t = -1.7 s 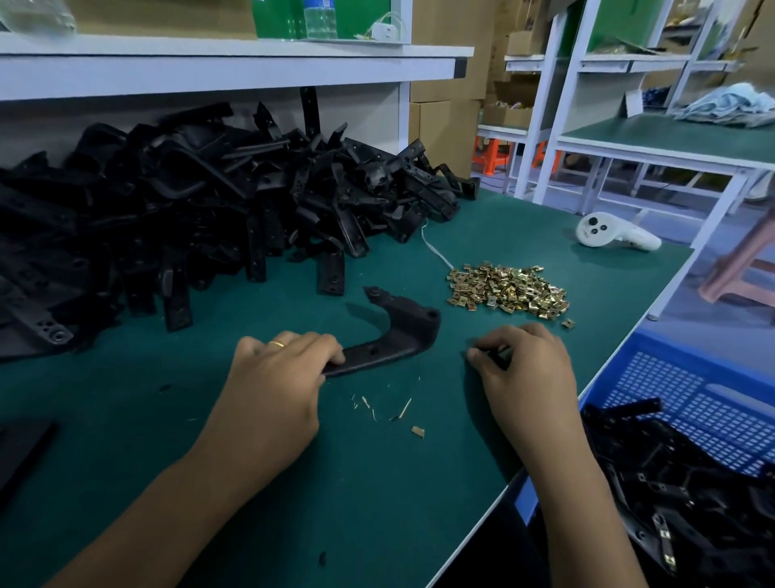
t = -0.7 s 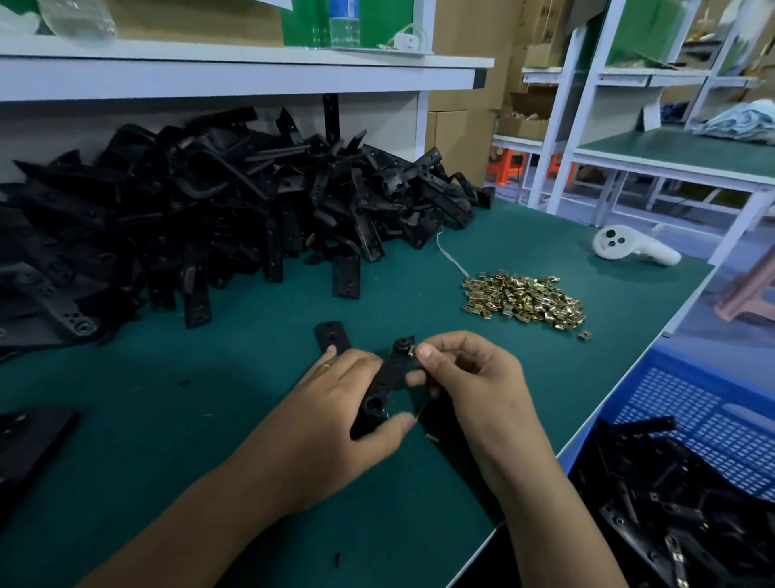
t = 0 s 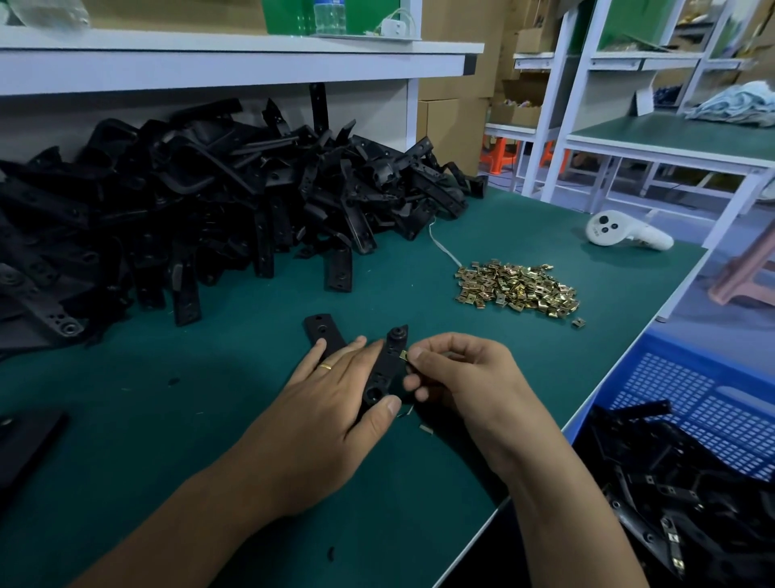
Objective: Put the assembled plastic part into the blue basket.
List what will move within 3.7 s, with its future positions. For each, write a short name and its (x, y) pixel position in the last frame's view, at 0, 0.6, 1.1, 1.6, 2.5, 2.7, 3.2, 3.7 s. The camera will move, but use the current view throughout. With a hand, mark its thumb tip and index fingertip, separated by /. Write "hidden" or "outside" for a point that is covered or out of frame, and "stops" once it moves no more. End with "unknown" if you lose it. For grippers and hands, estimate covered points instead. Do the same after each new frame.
black plastic bracket: (383, 370) (385, 372) (384, 365) (408, 384) (406, 382) (395, 371) (393, 369) (399, 373)
brass clip fastener: (403, 355) (393, 351) (395, 345) (419, 364) (417, 362) (405, 351) (402, 349) (408, 352)
brass clip fastener: hidden hidden hidden (503, 329) (472, 356) (418, 362) (410, 372) (409, 382)
left hand: (394, 396)/(388, 330) (405, 400)/(390, 339) (411, 414)/(396, 333) (428, 454)/(421, 359) (422, 456)/(417, 362) (413, 438)/(399, 344) (410, 428)/(413, 357) (415, 435)/(417, 364)
right hand: (408, 351)/(407, 360) (397, 344)/(412, 343) (538, 346)/(529, 304) (524, 338)/(508, 318) (465, 364)/(473, 356) (424, 372)/(426, 362) (421, 374)/(422, 370) (418, 377)/(427, 352)

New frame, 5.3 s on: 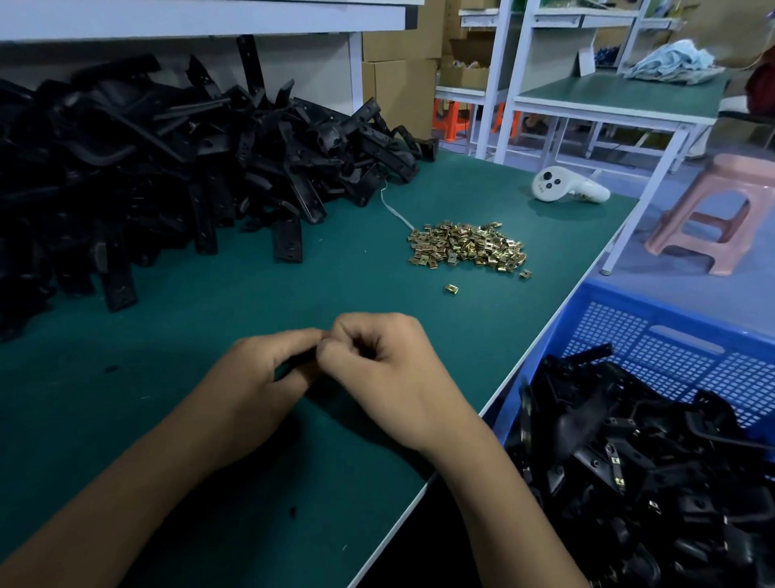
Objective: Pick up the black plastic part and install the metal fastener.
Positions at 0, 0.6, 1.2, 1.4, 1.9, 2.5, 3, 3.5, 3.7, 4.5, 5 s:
black plastic bracket: (287, 238) (287, 238) (304, 250) (313, 302) (360, 376) (345, 325) (345, 323) (347, 323) stops
brass clip fastener: (452, 289) (452, 289) (440, 299) (436, 302) (427, 309) (428, 313) (423, 312) hidden hidden hidden (380, 305)
left hand: (326, 367)/(348, 360) (298, 316)/(298, 289) (290, 286)/(298, 255) (223, 353)/(280, 292) (340, 371)/(369, 331) (307, 346)/(330, 318) (307, 345)/(330, 317) (307, 346)/(330, 319) (307, 345)/(330, 318) (306, 346)/(340, 301) (305, 346)/(342, 302)
right hand: (324, 351)/(358, 369) (429, 307)/(462, 289) (457, 306)/(451, 308) (455, 307)/(465, 298) (439, 303)/(443, 303) (465, 302)/(455, 285) (438, 308)/(413, 297) (412, 307)/(419, 310) (410, 305)/(417, 314) (400, 310)/(404, 312) (392, 304)/(387, 313)

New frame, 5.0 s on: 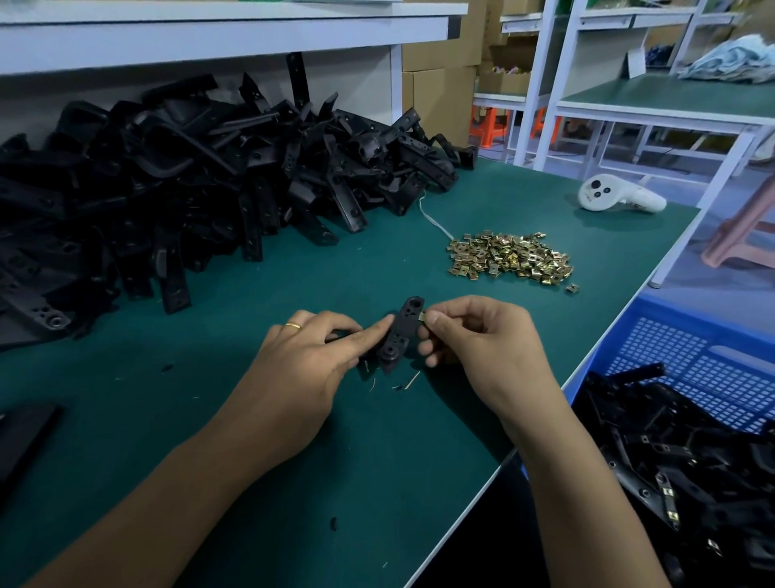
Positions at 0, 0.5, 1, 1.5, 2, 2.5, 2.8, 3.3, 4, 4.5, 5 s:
black plastic bracket: (395, 336) (396, 335) (394, 336) (396, 336) (399, 351) (395, 340) (376, 321) (377, 320) (379, 322) (388, 326) (384, 329)
brass clip fastener: (421, 316) (423, 317) (422, 315) (420, 316) (421, 327) (414, 318) (389, 296) (388, 296) (390, 298) (400, 302) (401, 302)
brass clip fastener: (572, 289) (572, 289) (572, 289) (572, 289) (572, 289) (572, 289) (572, 289) (473, 326) (446, 314) (410, 326) (396, 330)
left hand: (345, 354)/(383, 312) (348, 354)/(385, 310) (347, 353)/(385, 313) (347, 354)/(386, 317) (346, 363)/(394, 349) (349, 356)/(383, 334) (342, 347)/(360, 321) (341, 349)/(360, 322) (341, 349)/(362, 321) (342, 350)/(368, 322) (341, 354)/(372, 343)
right hand: (433, 316)/(428, 325) (434, 317)/(429, 324) (432, 318)/(428, 325) (429, 318)/(428, 323) (429, 329)/(425, 307) (464, 293)/(468, 304) (557, 301)/(577, 285) (474, 324)/(483, 326) (454, 301)/(453, 318) (425, 316)/(424, 322) (409, 321)/(414, 320)

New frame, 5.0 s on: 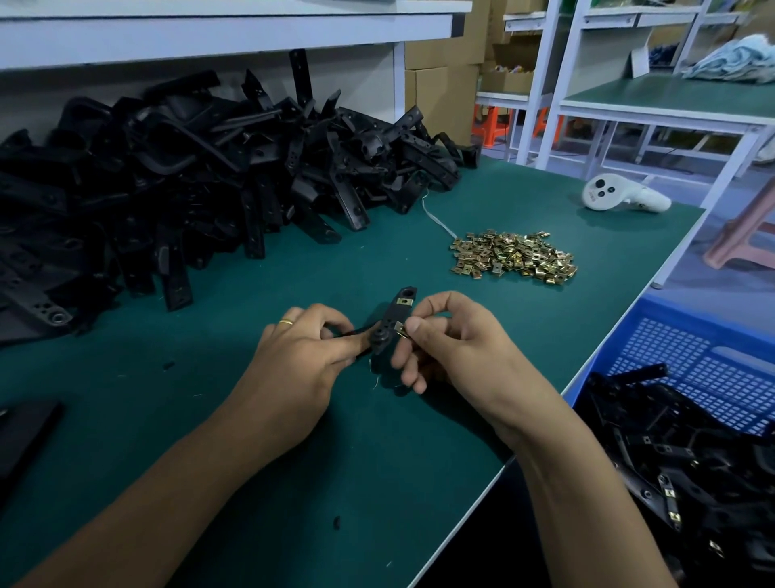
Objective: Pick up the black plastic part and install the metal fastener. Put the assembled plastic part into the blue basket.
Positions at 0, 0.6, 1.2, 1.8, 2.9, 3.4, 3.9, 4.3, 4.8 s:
black plastic bracket: (387, 327) (396, 306) hidden hidden hidden hidden hidden hidden hidden
black plastic bracket: (317, 225) (317, 225) (317, 225) (317, 225) (314, 288) (371, 319) (380, 318) (383, 318) (390, 315)
brass clip fastener: (404, 301) (405, 285) hidden hidden hidden hidden hidden hidden hidden
brass clip fastener: (400, 329) (408, 304) hidden hidden hidden hidden hidden hidden hidden
left hand: (344, 352)/(376, 341) (361, 341)/(378, 328) (352, 320)/(374, 302) (346, 255)/(333, 217) (321, 323)/(303, 304) (347, 339)/(357, 306) (343, 348)/(362, 299) (347, 349)/(371, 303) (348, 349)/(373, 304)
right hand: (413, 320)/(418, 319) (418, 282)/(428, 307) (385, 312)/(402, 333) (443, 316)/(470, 307) (497, 309)/(488, 295) (527, 315)/(526, 317) (435, 306)/(433, 305) (427, 306)/(424, 304) (431, 306)/(423, 307)

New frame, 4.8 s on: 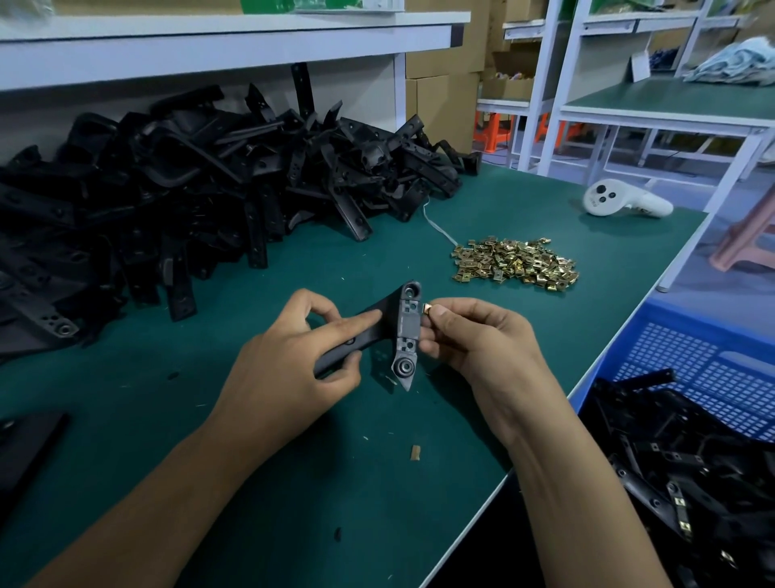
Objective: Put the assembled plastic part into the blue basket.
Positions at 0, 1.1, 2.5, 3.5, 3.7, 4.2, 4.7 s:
black plastic bracket: (390, 325) (409, 353) (365, 315) (365, 315) (373, 322) (386, 328) (395, 332)
brass clip fastener: (427, 308) (428, 332) (380, 286) (379, 285) (393, 294) (398, 297) (408, 303)
brass clip fastener: hidden hidden hidden (462, 351) (464, 349) (438, 319) (417, 330)
left hand: (349, 358)/(374, 314) (372, 380)/(405, 348) (341, 346)/(349, 319) (341, 346)/(349, 319) (342, 351)/(359, 328) (354, 363)/(378, 336) (357, 370)/(385, 347)
right hand: (432, 315)/(423, 316) (433, 330)/(447, 320) (440, 332)/(442, 336) (476, 342)/(464, 335) (461, 353)/(462, 349) (448, 321)/(445, 322) (425, 333)/(419, 340)

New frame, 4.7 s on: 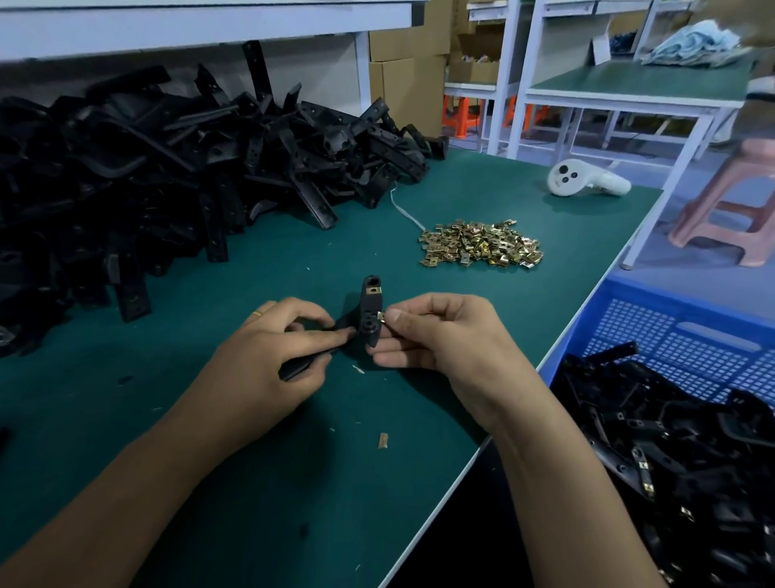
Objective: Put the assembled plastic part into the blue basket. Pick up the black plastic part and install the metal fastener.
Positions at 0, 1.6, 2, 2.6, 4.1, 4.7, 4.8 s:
black plastic bracket: (360, 320) (300, 289) (597, 476) hidden hidden hidden hidden
brass clip fastener: (373, 290) (307, 257) hidden hidden hidden hidden hidden
brass clip fastener: (381, 316) (319, 271) hidden hidden hidden hidden hidden
bunch of black plastic brackets: hidden hidden hidden hidden (198, 143) (212, 167) (228, 179)
left hand: (324, 361)/(351, 336) (280, 326)/(283, 301) (324, 356)/(347, 338) (299, 323)/(307, 303) (235, 177)/(188, 140) (186, 168)/(140, 135) (208, 179)/(157, 143)
right hand: (390, 320)/(384, 327) (307, 383)/(349, 384) (682, 323)/(709, 336) (316, 330)/(339, 349) (452, 290)/(480, 287) (454, 269)/(482, 279) (459, 266)/(481, 279)

